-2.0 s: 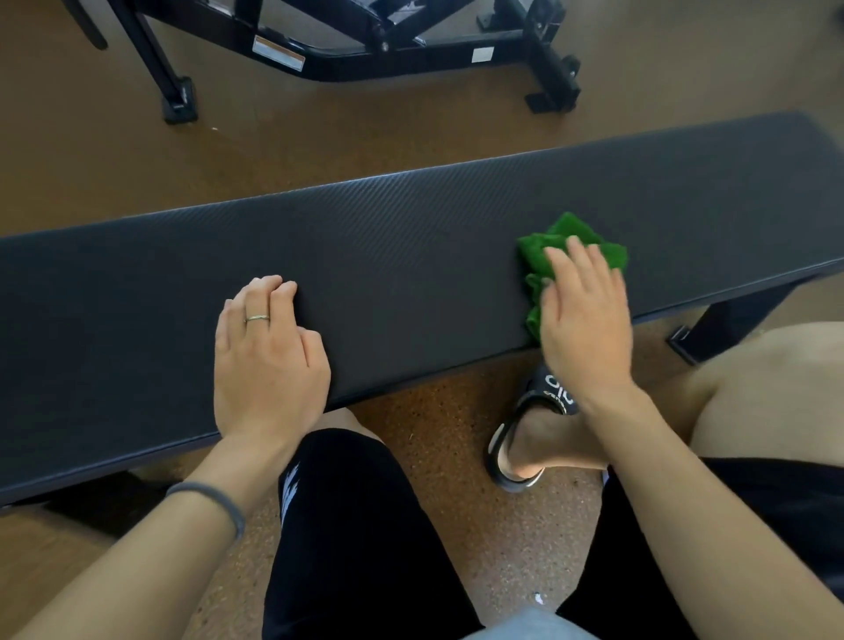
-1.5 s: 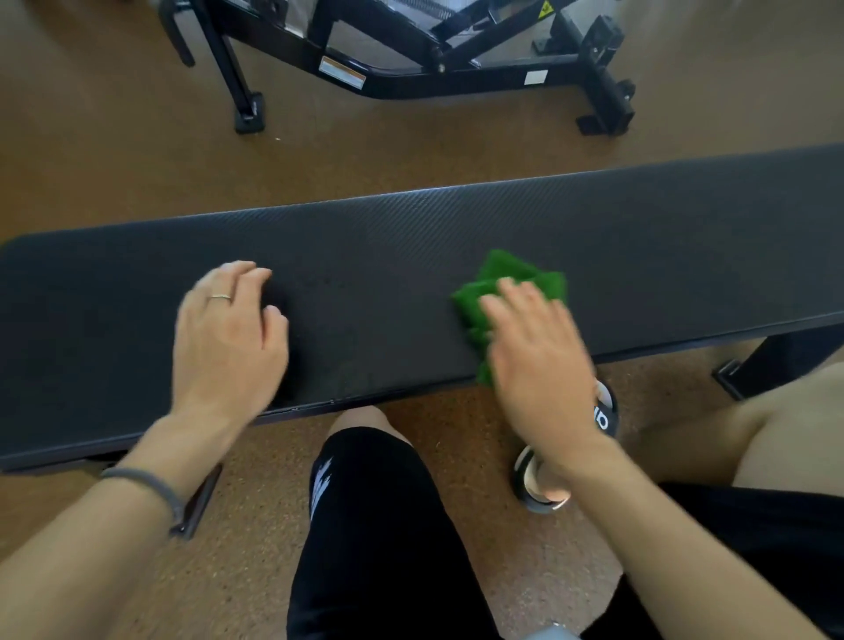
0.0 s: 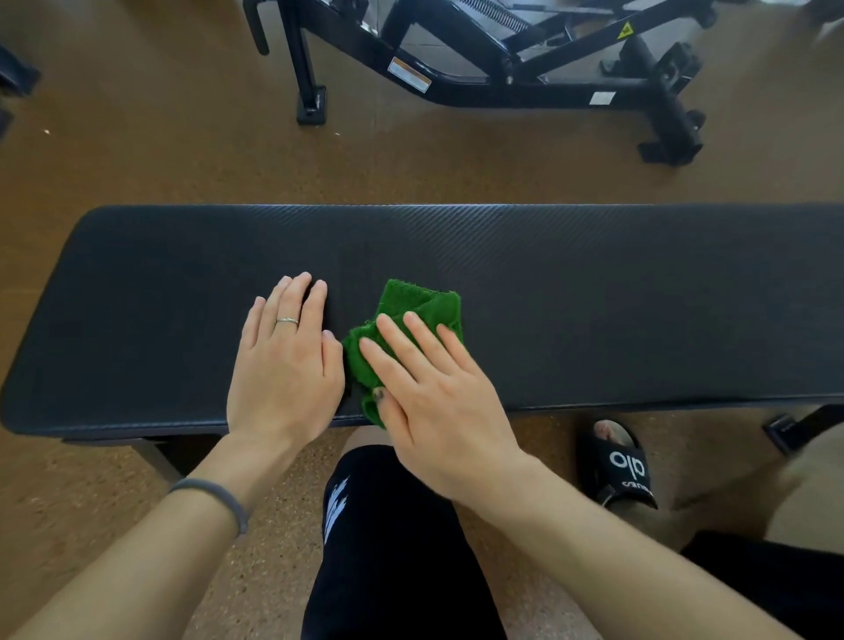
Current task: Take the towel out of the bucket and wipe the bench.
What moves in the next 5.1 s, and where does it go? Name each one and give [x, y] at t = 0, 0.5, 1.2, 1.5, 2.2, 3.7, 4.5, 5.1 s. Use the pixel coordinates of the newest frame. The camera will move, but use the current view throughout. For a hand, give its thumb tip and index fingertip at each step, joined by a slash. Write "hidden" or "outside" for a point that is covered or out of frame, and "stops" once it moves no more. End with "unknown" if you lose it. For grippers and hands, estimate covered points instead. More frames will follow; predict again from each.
green towel: [402, 334] [381, 288] [520, 220] [360, 219] [332, 217] [358, 359] [384, 309] [349, 243]
left hand: [320, 329]/[313, 286] [319, 327]/[312, 286] [317, 326]/[307, 284] [313, 332]/[309, 285] [311, 328]/[304, 284] [136, 348]/[143, 312] [262, 335]/[268, 301] [259, 335]/[268, 297]
right hand: [385, 375]/[372, 330] [356, 337]/[350, 299] [499, 224]/[495, 201] [363, 207]/[358, 196] [336, 261]/[322, 225] [408, 407]/[339, 384] [376, 346]/[355, 301] [345, 276]/[331, 246]

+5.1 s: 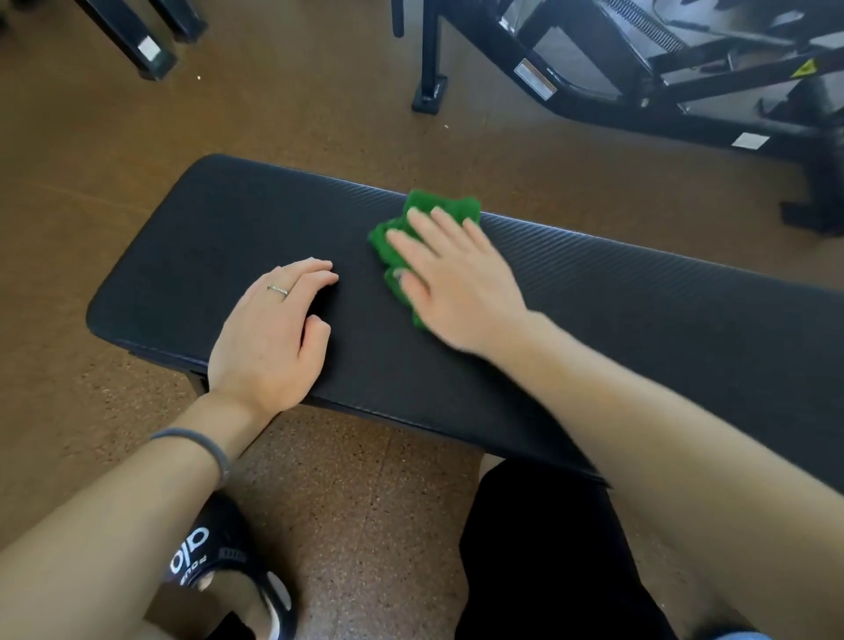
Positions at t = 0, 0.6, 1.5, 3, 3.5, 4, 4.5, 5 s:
green towel: [421, 240] [471, 213] [292, 305] [420, 201] [258, 179] [278, 244] [315, 278] [295, 327]
left hand: [311, 310]/[330, 275] [312, 314]/[330, 279] [164, 256]/[179, 224] [165, 263]/[180, 229] [161, 263]/[180, 229] [161, 263]/[178, 229] [161, 261]/[175, 225] [158, 255]/[175, 221]
right hand: [407, 272]/[403, 238] [475, 224]/[474, 194] [258, 359]/[261, 308] [416, 189]/[434, 193] [242, 240]/[246, 206] [250, 295]/[254, 251] [275, 342]/[283, 291] [290, 388]/[262, 333]

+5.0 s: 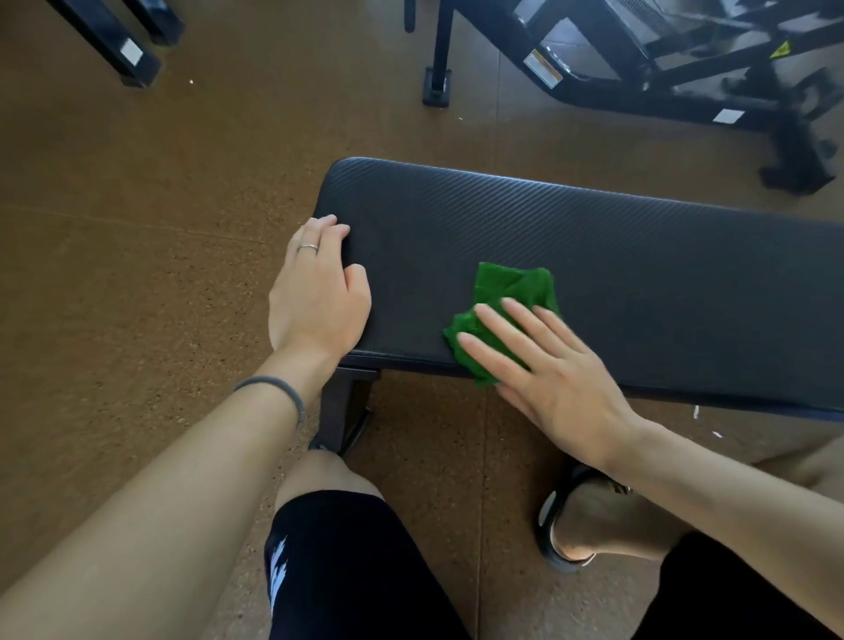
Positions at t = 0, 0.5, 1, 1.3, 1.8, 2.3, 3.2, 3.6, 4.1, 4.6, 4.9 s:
green towel: [501, 314] [448, 316] [353, 297] [339, 297] [316, 202] [297, 222] [413, 164] [376, 270] [344, 278] [433, 178] [425, 185]
left hand: [342, 261]/[343, 226] [283, 303]/[320, 291] [279, 308]/[314, 293] [267, 331]/[309, 305] [275, 300]/[304, 288] [274, 301]/[296, 303] [276, 301]/[312, 306] [273, 305]/[300, 311] [276, 298]/[311, 299] [272, 305]/[308, 318] [284, 277]/[293, 313]
right hand: [497, 372]/[472, 323] [461, 376]/[421, 329] [377, 359]/[337, 311] [348, 350]/[304, 321] [296, 208]/[314, 197] [289, 262]/[296, 259] [387, 170]/[398, 161] [370, 343]/[346, 296] [335, 333]/[313, 296] [439, 203]/[428, 167] [416, 243]/[403, 206]

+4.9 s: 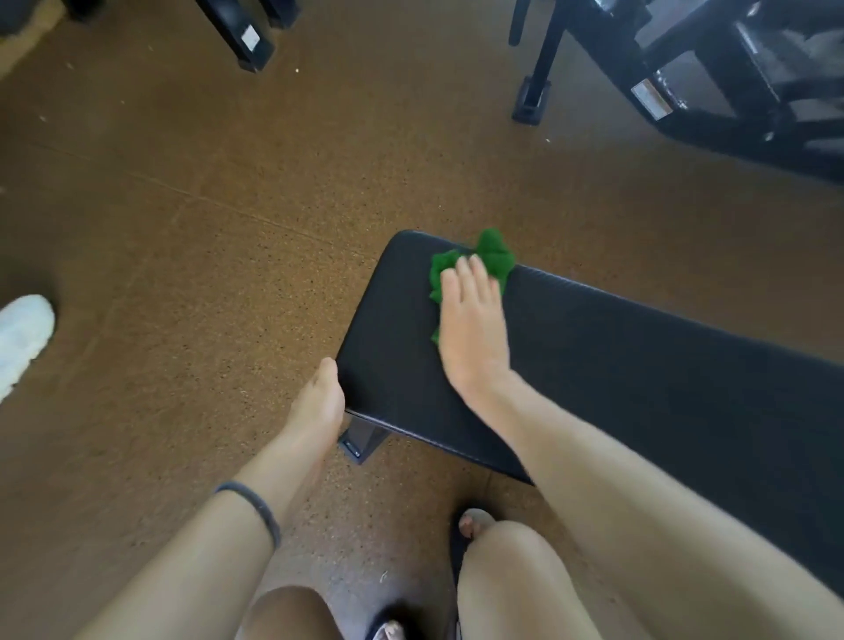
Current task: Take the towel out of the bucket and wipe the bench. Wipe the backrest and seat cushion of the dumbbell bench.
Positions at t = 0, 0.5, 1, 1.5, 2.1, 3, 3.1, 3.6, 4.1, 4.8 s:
green towel: [471, 271] [526, 14] hidden outside outside outside outside outside outside outside
left hand: [329, 354]/[334, 370] outside unknown
right hand: [451, 322]/[448, 285] outside unknown

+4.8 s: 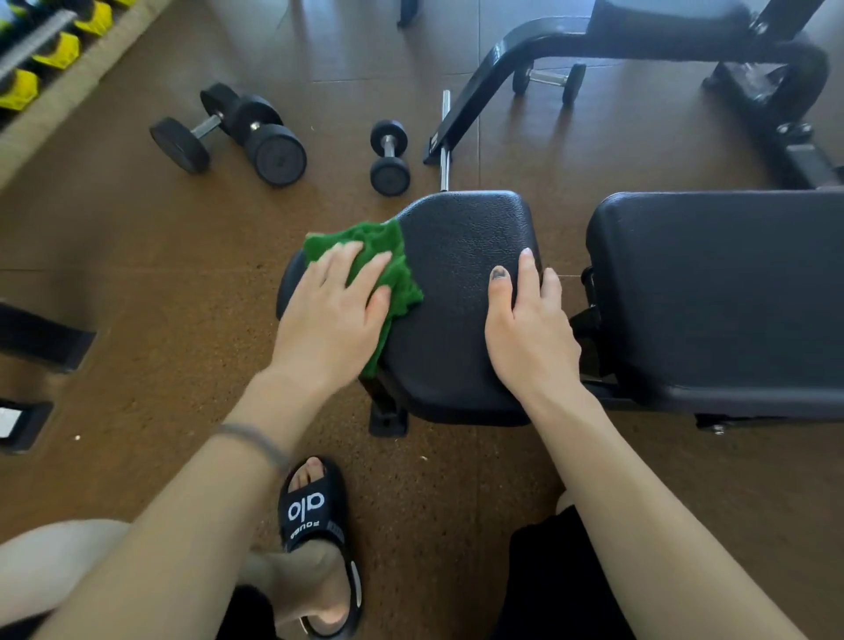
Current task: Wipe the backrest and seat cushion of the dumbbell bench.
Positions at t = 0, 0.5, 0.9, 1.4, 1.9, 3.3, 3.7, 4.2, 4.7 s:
green towel: [365, 274] [397, 279] [386, 245] [308, 305] [355, 256] [499, 304] [470, 345] [497, 347] [511, 337]
left hand: [384, 290]/[380, 258] [418, 308]/[421, 269] [391, 235]/[393, 212] [292, 280]/[288, 263] [381, 270]/[388, 243] [503, 346]/[526, 321] [490, 402]/[518, 358] [536, 418]/[542, 393] [549, 418]/[543, 400]
right hand: [499, 269]/[527, 245] [489, 273]/[527, 246] [492, 273]/[528, 244] [487, 273]/[526, 245] [490, 269]/[527, 242] [575, 292]/[521, 307] [564, 302]/[504, 314] [602, 301]/[630, 251] [631, 301]/[652, 262]

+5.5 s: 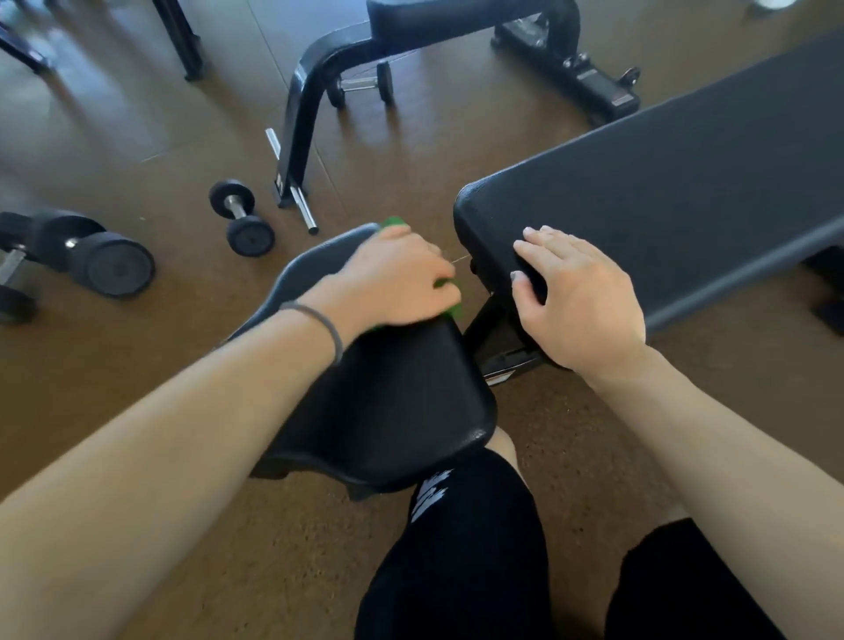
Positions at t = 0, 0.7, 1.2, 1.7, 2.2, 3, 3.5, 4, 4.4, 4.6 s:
green towel: [422, 261] [441, 360] [439, 338] [478, 249] [599, 251] [532, 182] [503, 190] [474, 221] [556, 271] [557, 212]
left hand: [454, 279]/[436, 291] [495, 429]/[500, 418] [471, 406]/[460, 311] [491, 203]/[493, 224] [638, 301]/[640, 249] [548, 188]/[543, 161] [505, 182]/[493, 166] [467, 198]/[447, 200] [599, 311]/[584, 276] [593, 237]/[590, 200]
right hand: [527, 269]/[527, 241] [526, 271]/[531, 244] [608, 220]/[597, 229] [653, 213]/[624, 228] [710, 210]/[679, 200] [708, 218]/[666, 213] [713, 220]/[668, 215] [705, 219]/[662, 216] [712, 222]/[668, 216] [715, 224]/[672, 214]

